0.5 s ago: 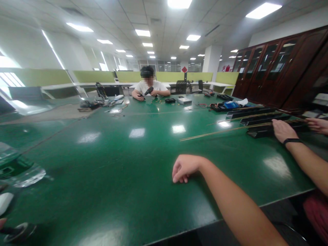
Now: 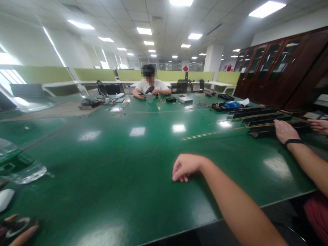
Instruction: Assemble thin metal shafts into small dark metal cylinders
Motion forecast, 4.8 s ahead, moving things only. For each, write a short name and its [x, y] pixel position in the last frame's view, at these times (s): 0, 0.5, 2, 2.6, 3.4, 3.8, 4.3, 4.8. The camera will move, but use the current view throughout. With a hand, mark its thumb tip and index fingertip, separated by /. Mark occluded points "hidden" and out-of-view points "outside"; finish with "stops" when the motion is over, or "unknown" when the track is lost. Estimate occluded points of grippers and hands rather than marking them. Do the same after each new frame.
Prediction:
small dark metal cylinder with thin shaft: hidden [97, 168] [162, 164] stops
right hand: [173, 183]/[174, 180] [172, 182]/[174, 181] [170, 178]/[171, 170] [169, 172]/[168, 165] [169, 167]/[167, 163] stops

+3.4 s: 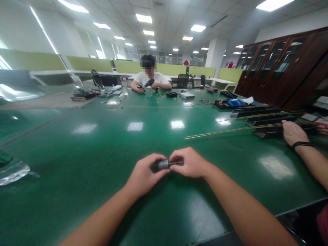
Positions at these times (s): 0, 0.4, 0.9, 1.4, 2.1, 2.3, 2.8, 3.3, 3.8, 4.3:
small dark metal cylinder with thin shaft: [165, 165] [164, 165] [164, 165] [164, 165] [163, 164] [163, 164] [162, 163] [162, 163] [161, 162] [158, 159]
left hand: [167, 170]/[166, 162] [167, 169]/[167, 162] [167, 169]/[166, 162] [166, 168]/[166, 162] [165, 168]/[165, 161] [165, 168]/[165, 161] [165, 167]/[164, 161] [164, 166]/[163, 159] [163, 166]/[163, 159] [161, 164]/[159, 156]
right hand: [172, 168]/[170, 165] [172, 169]/[170, 165] [172, 169]/[171, 166] [172, 168]/[171, 166] [172, 169]/[173, 166] [173, 168]/[173, 165] [174, 167]/[174, 165] [175, 166]/[175, 163] [176, 165]/[177, 163] [178, 165]/[178, 162]

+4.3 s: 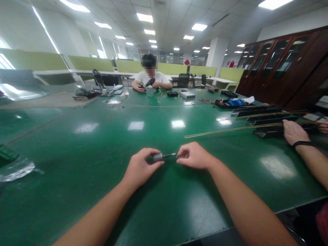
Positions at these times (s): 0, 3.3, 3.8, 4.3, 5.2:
small dark metal cylinder with thin shaft: [159, 157] hidden hidden hidden [168, 169]
right hand: [178, 163]/[178, 160] [179, 184]/[179, 181] [180, 184]/[179, 180] [179, 183]/[179, 180] [183, 194]/[177, 183]

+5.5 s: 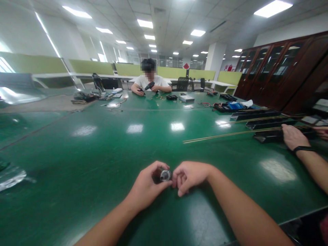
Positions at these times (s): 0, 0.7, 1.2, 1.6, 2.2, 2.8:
small dark metal cylinder with thin shaft: [165, 176] [162, 171] [162, 169] [162, 169] [162, 168] [160, 167]
left hand: [170, 181]/[168, 172] [165, 175]/[168, 165] [165, 174]/[165, 167] [165, 173]/[165, 166] [164, 173]/[164, 165] [163, 172]/[163, 163]
right hand: [181, 202]/[175, 190] [172, 177]/[169, 169] [171, 173]/[168, 169] [171, 173]/[170, 170] [173, 172]/[172, 170] [174, 171]/[175, 168]

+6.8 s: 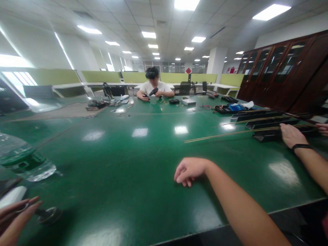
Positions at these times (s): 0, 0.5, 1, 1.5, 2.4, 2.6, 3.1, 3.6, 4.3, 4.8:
small dark metal cylinder with thin shaft: hidden hidden hidden [156, 168] [155, 167] [150, 164] [151, 166] [156, 167] [161, 166] [161, 165]
right hand: [177, 184]/[175, 183] [178, 184]/[175, 183] [173, 183]/[176, 182] [167, 175]/[178, 179] [166, 175]/[177, 182] [166, 176]/[177, 181] [166, 178]/[177, 182] [166, 176]/[166, 170] [168, 174]/[165, 167] [169, 169]/[166, 166]

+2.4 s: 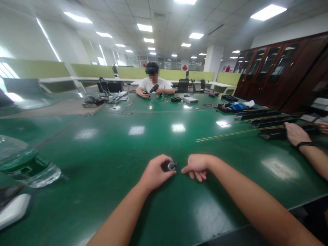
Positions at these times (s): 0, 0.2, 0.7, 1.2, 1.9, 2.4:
small dark metal cylinder with thin shaft: [171, 166] [164, 162] [167, 164] [171, 165] [177, 165] [177, 164]
left hand: [174, 171]/[173, 164] [168, 167]/[167, 161] [171, 168]/[173, 161] [173, 168]/[175, 160] [179, 169]/[181, 158] [179, 167]/[179, 161]
right hand: [181, 173]/[193, 180] [181, 175]/[193, 179] [182, 176]/[194, 180] [182, 175]/[181, 168] [184, 173]/[180, 165] [185, 168]/[182, 165]

